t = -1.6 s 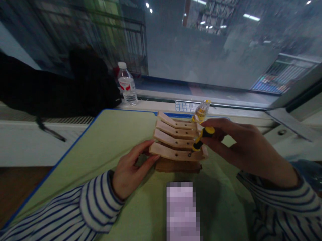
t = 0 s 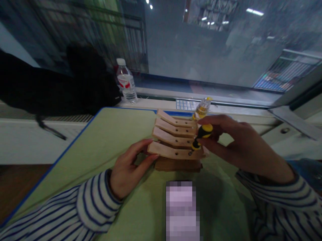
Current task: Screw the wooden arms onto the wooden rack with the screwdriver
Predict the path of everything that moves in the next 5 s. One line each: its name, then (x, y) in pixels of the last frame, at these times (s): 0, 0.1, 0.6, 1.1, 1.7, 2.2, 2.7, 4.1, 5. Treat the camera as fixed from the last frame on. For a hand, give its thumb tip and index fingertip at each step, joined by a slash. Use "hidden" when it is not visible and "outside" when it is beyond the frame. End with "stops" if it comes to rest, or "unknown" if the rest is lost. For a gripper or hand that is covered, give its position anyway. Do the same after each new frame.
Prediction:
left hand: (154, 157)/(151, 142) (154, 157)/(152, 141) (154, 157)/(152, 141) (154, 157)/(153, 140) (155, 156)/(153, 139) (153, 156)/(150, 138) (162, 153)/(166, 141) (195, 149)/(198, 147) (198, 149)/(199, 145)

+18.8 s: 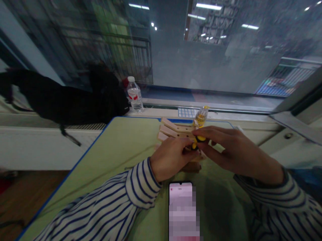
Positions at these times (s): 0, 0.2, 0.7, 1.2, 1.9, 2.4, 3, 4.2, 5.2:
left hand: (198, 153)/(198, 152) (198, 153)/(196, 154) (197, 153)/(197, 154) (198, 153)/(198, 152) (197, 153)/(196, 155) (197, 153)/(199, 154) (196, 151)/(199, 150) (193, 150)/(191, 153) (178, 153)/(179, 156)

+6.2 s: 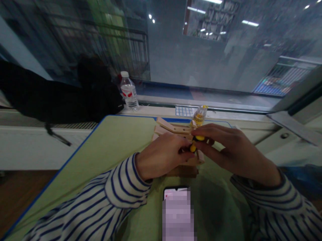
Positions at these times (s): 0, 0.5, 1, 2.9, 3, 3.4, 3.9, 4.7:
left hand: (194, 155)/(195, 156) (194, 156)/(196, 157) (155, 162)/(164, 149) unknown
right hand: (198, 148)/(190, 137) (196, 149)/(189, 139) (199, 151)/(193, 139) (206, 154)/(196, 136) (205, 153)/(194, 137) (207, 159)/(197, 137) (201, 151)/(191, 139) (195, 148)/(188, 136)

